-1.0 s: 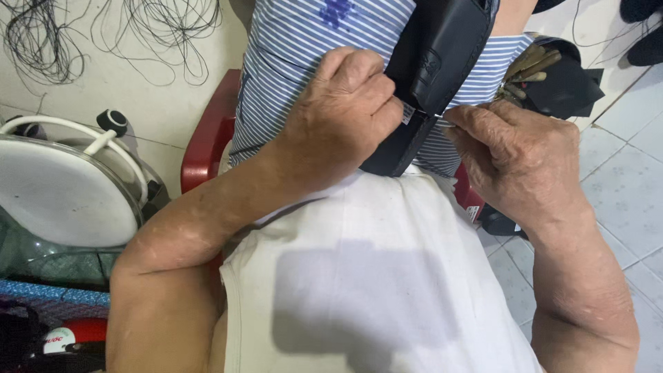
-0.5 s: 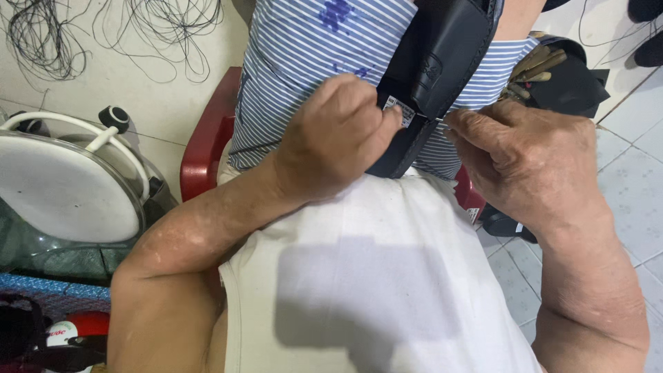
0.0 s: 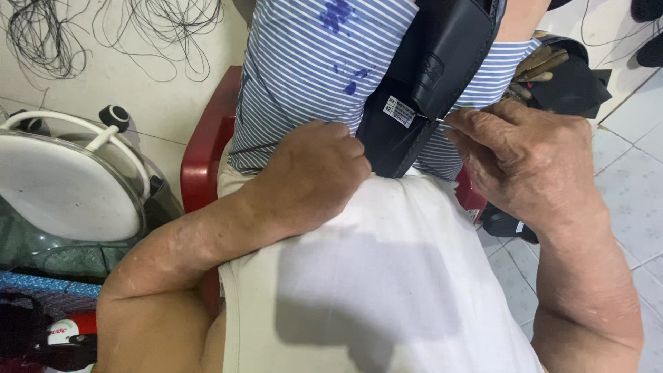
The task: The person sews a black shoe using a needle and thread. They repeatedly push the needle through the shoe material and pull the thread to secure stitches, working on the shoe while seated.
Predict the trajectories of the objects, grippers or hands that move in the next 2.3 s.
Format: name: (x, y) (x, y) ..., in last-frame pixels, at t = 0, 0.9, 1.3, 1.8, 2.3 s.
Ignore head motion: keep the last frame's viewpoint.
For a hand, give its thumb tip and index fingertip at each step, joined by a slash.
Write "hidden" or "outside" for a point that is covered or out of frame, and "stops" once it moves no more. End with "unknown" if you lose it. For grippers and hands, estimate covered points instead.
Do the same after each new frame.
black sewing thread: (385, 143) (413, 119) (415, 118) (411, 120) (421, 120)
left hand: (351, 166)/(346, 169) (407, 115)/(398, 128) (402, 120)/(397, 126) (399, 118)/(394, 130) (403, 131)/(415, 131)
right hand: (453, 129)/(452, 119) (465, 128)/(455, 120) (466, 134)/(452, 119) (461, 126)/(453, 121) (458, 128)/(451, 126)

